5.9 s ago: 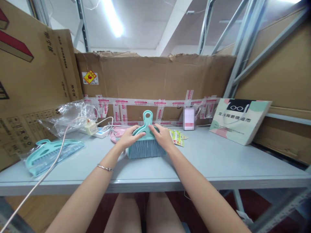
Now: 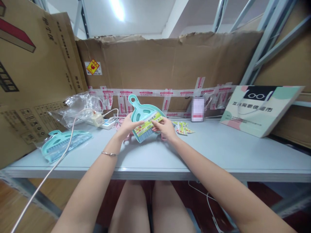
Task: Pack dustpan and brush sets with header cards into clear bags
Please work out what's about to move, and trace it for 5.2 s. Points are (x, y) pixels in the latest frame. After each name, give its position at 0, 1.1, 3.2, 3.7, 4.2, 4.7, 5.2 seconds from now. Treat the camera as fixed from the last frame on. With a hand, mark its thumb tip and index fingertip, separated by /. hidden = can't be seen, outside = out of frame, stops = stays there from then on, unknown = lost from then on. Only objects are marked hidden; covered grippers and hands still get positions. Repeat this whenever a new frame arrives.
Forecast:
teal dustpan and brush set: (146, 120) (152, 119) (158, 123) (159, 118) (159, 119) (151, 115) (149, 117)
green and yellow header card: (148, 124) (153, 121) (156, 123) (159, 119) (160, 120) (151, 116) (149, 115)
clear plastic bag: hidden (86, 107) (144, 105) (138, 107) (146, 109) (147, 109) (148, 109)
left hand: (145, 122)/(140, 115) (113, 101)/(113, 101) (143, 122)/(151, 114) (134, 109)/(128, 104) (149, 118)/(154, 120) (147, 122)/(145, 116) (142, 121)/(141, 119)
right hand: (151, 121)/(154, 122) (155, 118)/(157, 116) (157, 121)/(159, 119) (161, 119)/(163, 116) (161, 119)/(164, 117) (161, 117)/(162, 119) (163, 117)/(161, 113)

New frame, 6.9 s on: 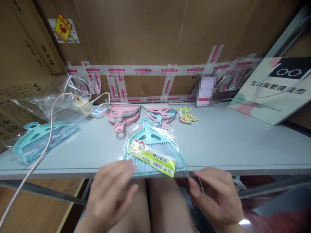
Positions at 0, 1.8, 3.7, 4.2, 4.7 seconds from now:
teal dustpan and brush set: (153, 150) (156, 147) hidden hidden (238, 111)
green and yellow header card: (152, 157) (157, 136) hidden hidden (229, 88)
clear plastic bag: (153, 149) (156, 148) hidden hidden (238, 112)
left hand: (130, 179)/(136, 168) (108, 170)/(119, 168) (137, 156)/(136, 144) (115, 124)/(114, 119) (109, 111)/(110, 114)
right hand: (187, 176)/(191, 170) (201, 163)/(199, 159) unknown

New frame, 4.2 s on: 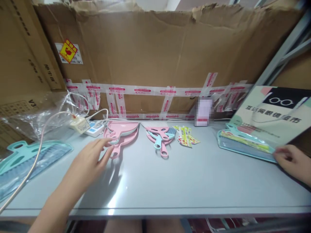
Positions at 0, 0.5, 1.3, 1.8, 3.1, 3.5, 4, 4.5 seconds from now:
pink dustpan: (121, 129) (119, 129) (149, 148) (147, 147) (138, 148) (141, 147) (143, 147) (147, 145)
pink brush with white bristles: (158, 131) (158, 131) (158, 131) (158, 131) (174, 135) (144, 146) (142, 145) (146, 141)
left hand: (110, 153)/(110, 145) (106, 136)/(106, 138) (128, 120)/(132, 104) (138, 144)/(139, 139) (134, 139)/(137, 133) (138, 135)/(142, 135) (144, 141)/(143, 136) (142, 133)/(144, 129)

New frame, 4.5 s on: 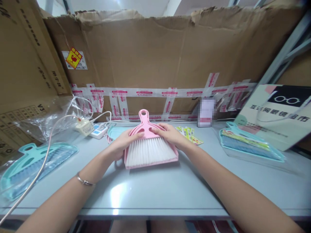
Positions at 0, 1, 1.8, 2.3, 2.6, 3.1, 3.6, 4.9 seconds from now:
pink dustpan: (150, 146) (150, 146) (148, 145) (149, 147) (149, 146) (148, 144) (144, 140) (145, 132)
pink brush with white bristles: (150, 142) (149, 143) (147, 142) (148, 144) (148, 143) (147, 143) (144, 138) (144, 130)
green and yellow header card: hidden hidden (188, 135) (188, 135) (187, 132) (172, 136) (148, 142) (147, 131)
left hand: (146, 135)/(147, 130) (144, 137)/(144, 132) (142, 136)/(141, 133) (143, 138)/(142, 133) (142, 137)/(141, 133) (142, 137)/(140, 132) (137, 130)/(138, 130) (138, 130)/(132, 124)
right hand: (150, 130)/(152, 132) (143, 124)/(146, 131) (191, 124)/(195, 127) (185, 132)/(189, 130) (190, 131)/(194, 130) unknown

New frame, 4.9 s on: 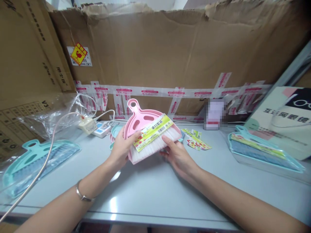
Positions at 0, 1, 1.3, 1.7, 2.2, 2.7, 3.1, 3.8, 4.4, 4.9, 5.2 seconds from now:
pink dustpan: (151, 133) (160, 136) (160, 138) (169, 133) (195, 170) (179, 164) (161, 166) (163, 147) (165, 140) (163, 139) (162, 140)
pink brush with white bristles: (151, 132) (160, 134) (160, 137) (169, 132) (195, 168) (179, 163) (161, 166) (163, 145) (163, 138) stops
green and yellow header card: (153, 133) (164, 134) (164, 135) (175, 132) (202, 163) (182, 158) (163, 159) (167, 148) (171, 145) (169, 144) (162, 148)
clear plastic bag: hidden (62, 113) (62, 115) (121, 92) (143, 144) (143, 139) (153, 135) (155, 127) stops
left hand: (143, 131)/(137, 124) (79, 96)/(71, 101) (78, 102)/(63, 107) (103, 94)/(103, 96) (141, 138)/(140, 138) (148, 142)/(146, 145) (152, 147)/(152, 149) (138, 126)/(143, 129) (157, 143)/(155, 136) (156, 146)/(150, 135) (148, 140)/(149, 135)
right hand: (161, 135)/(160, 135) (166, 134)/(169, 130) (166, 134)/(166, 132) (177, 132)/(175, 128) (203, 160)/(197, 150) (185, 157)/(183, 150) (165, 158)/(165, 151) (169, 149)/(173, 140) (169, 143)/(174, 135) (169, 144)/(173, 136) (173, 143)/(171, 139)

